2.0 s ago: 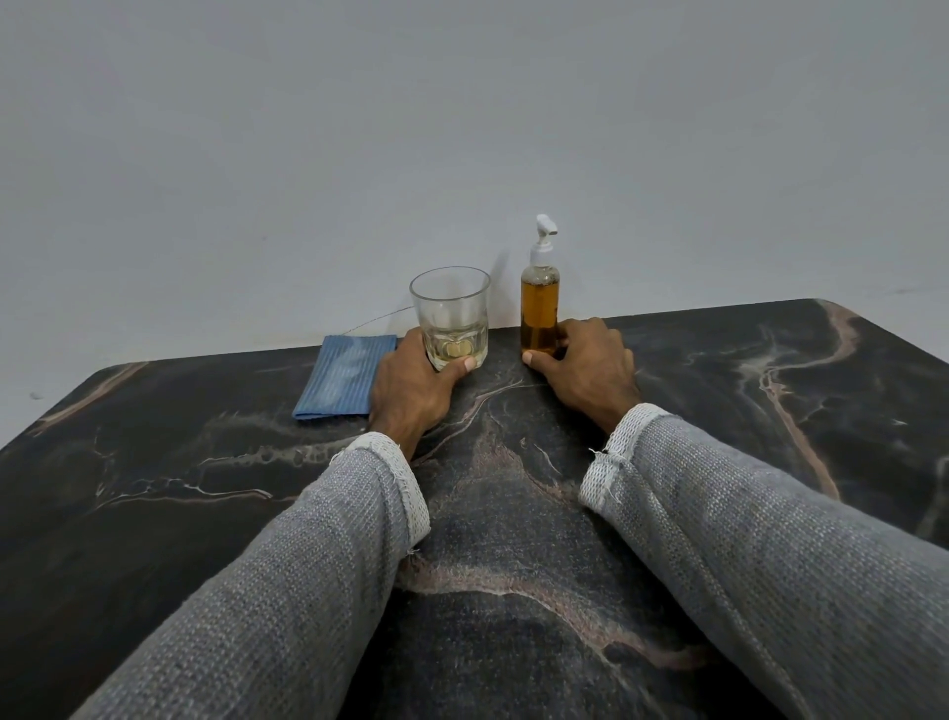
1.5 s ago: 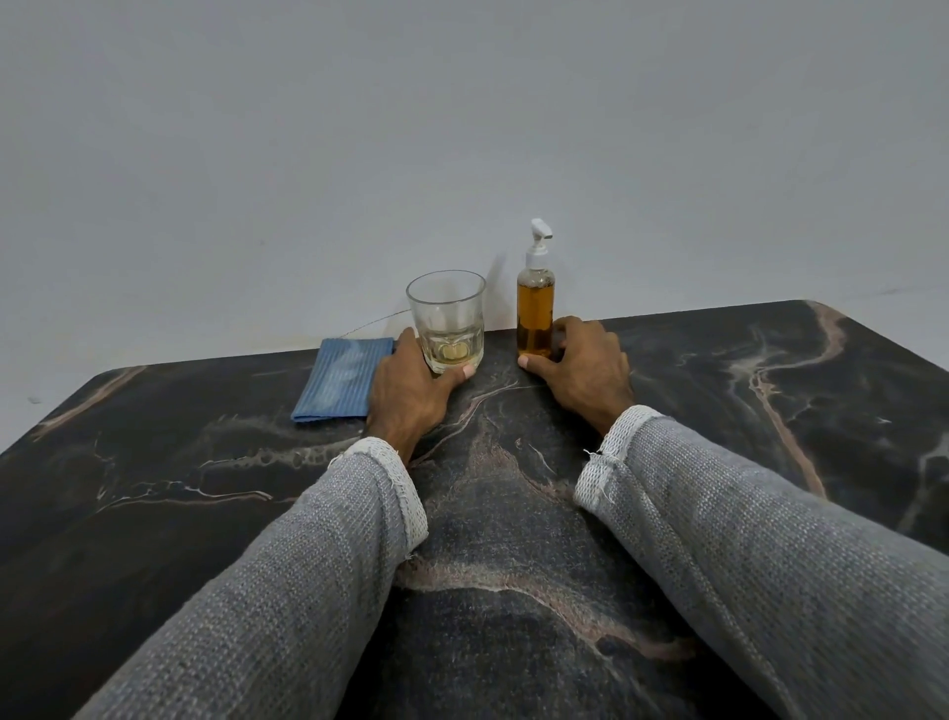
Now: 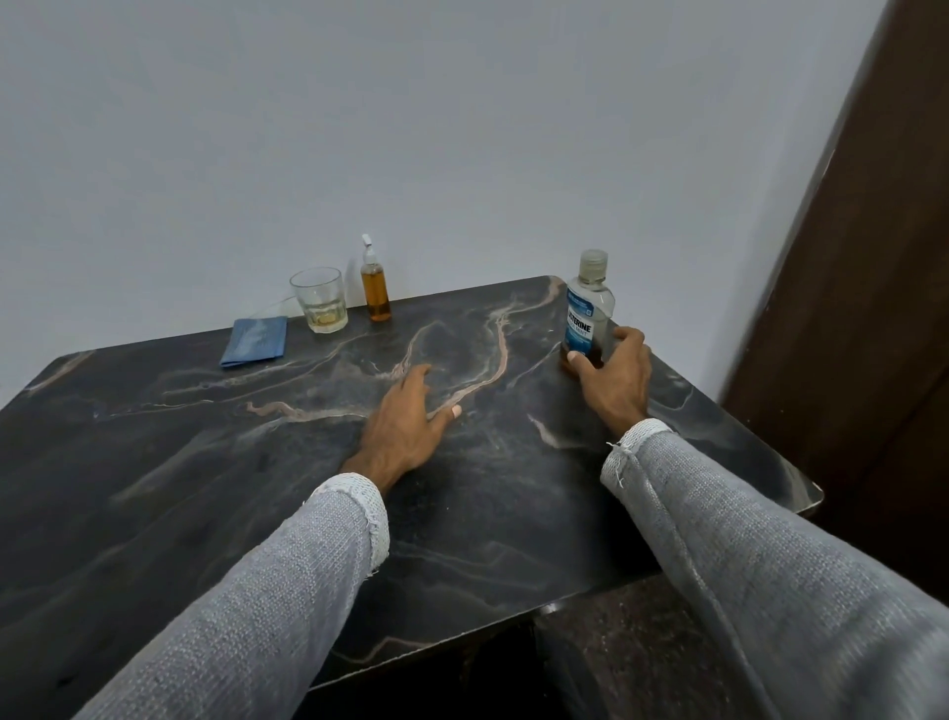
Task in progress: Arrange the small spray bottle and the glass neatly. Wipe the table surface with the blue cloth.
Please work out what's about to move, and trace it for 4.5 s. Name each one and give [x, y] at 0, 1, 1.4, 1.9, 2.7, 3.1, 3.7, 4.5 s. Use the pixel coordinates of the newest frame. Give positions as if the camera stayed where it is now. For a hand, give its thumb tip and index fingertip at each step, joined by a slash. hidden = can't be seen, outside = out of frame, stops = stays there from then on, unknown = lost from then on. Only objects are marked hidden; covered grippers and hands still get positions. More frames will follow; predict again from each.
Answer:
Listerine mouthwash bottle: [589, 315] [468, 316] [444, 286] [431, 268] stops
left hand: [459, 405]/[427, 363] [386, 389]/[371, 367] [383, 367]/[359, 340] [384, 368]/[366, 341] [384, 369]/[366, 339] [384, 368]/[367, 338] [384, 369]/[365, 339] [249, 383]/[237, 362]
right hand: [571, 354]/[615, 332] [456, 350]/[476, 324] [434, 318]/[454, 294] [426, 297]/[440, 277] [428, 295]/[440, 278] [428, 294]/[440, 278] [425, 290]/[447, 276] [273, 358]/[278, 334]

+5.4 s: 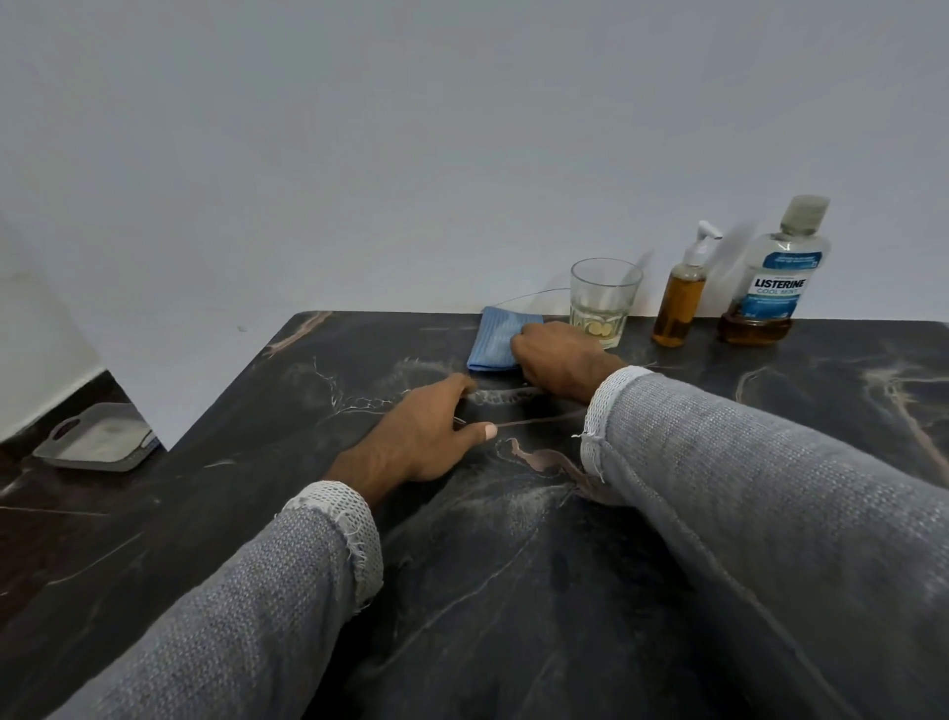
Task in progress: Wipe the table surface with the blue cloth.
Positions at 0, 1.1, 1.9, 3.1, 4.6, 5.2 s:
folded blue cloth: [506, 340] [811, 641] [662, 527] [499, 633] [763, 553] [941, 554]
left hand: [495, 426]/[475, 386] outside/[604, 560] [548, 637]/[565, 512] [461, 550]/[496, 492] [722, 697]/[657, 538] [748, 679]/[661, 535]
right hand: [524, 359]/[520, 343] outside [623, 531]/[645, 465] [450, 667]/[448, 566] [742, 558]/[719, 489] [934, 550]/[912, 488]

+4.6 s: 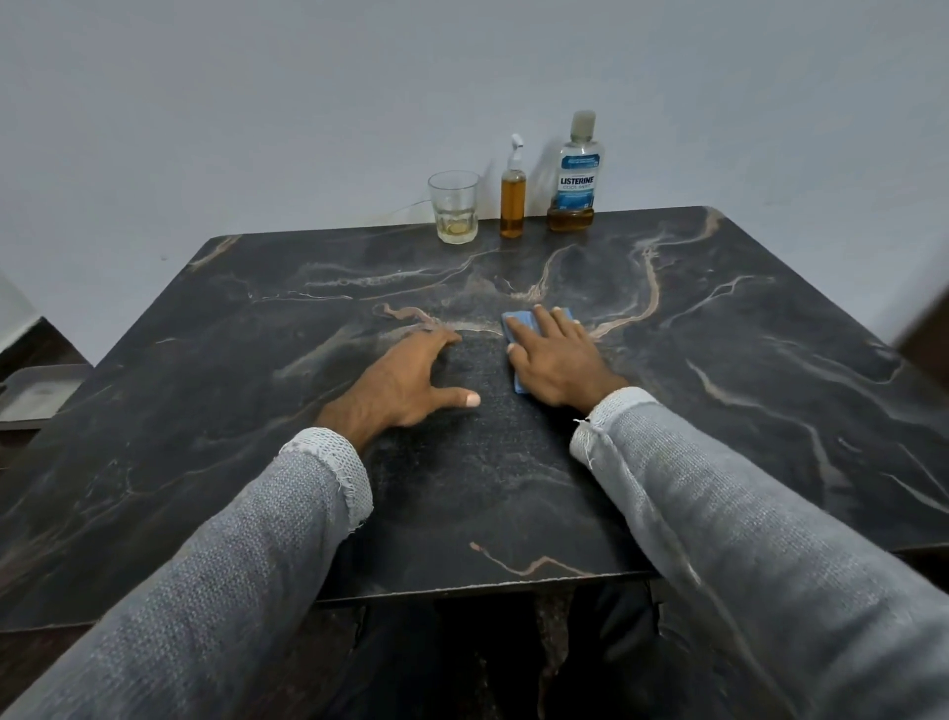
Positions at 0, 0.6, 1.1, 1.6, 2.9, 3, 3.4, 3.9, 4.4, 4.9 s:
folded blue cloth: [538, 349] [638, 336] [568, 372] [574, 288] [466, 324] [485, 330] [495, 279] [426, 342] [445, 285] [402, 348]
left hand: [481, 399]/[460, 336] [501, 395]/[472, 342] [500, 388]/[474, 342] [484, 348]/[469, 329] [419, 300]/[430, 285] [415, 299]/[423, 282] [398, 301]/[400, 279] [358, 313]/[360, 287] [340, 313]/[342, 285] [316, 306]/[319, 276]
right hand: [512, 344]/[511, 313] [622, 328]/[625, 300] [549, 364]/[544, 328] [543, 280]/[554, 264] [440, 319]/[445, 292] [463, 322]/[470, 293] [470, 272]/[489, 251] [398, 340]/[404, 308] [415, 280]/[436, 259] [373, 342]/[389, 309]

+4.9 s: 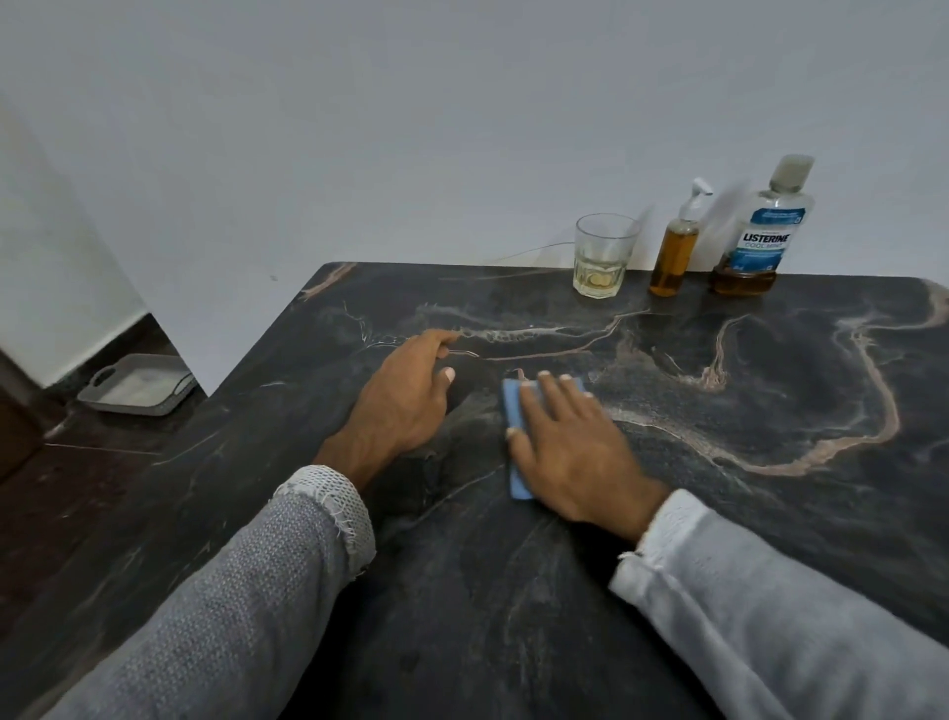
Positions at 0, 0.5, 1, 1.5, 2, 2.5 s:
folded blue cloth: [544, 435] [583, 354] [581, 436] [545, 346] [523, 292] [521, 288]
left hand: [447, 369]/[453, 332] [467, 379]/[479, 346] [515, 390]/[523, 351] [500, 369]/[503, 329] [508, 346]/[497, 305] [510, 348]/[496, 306]
right hand: [513, 426]/[528, 380] [553, 347]/[567, 316] [569, 465]/[580, 401] [517, 371]/[534, 335] [498, 308]/[514, 285] [497, 305]/[513, 280]

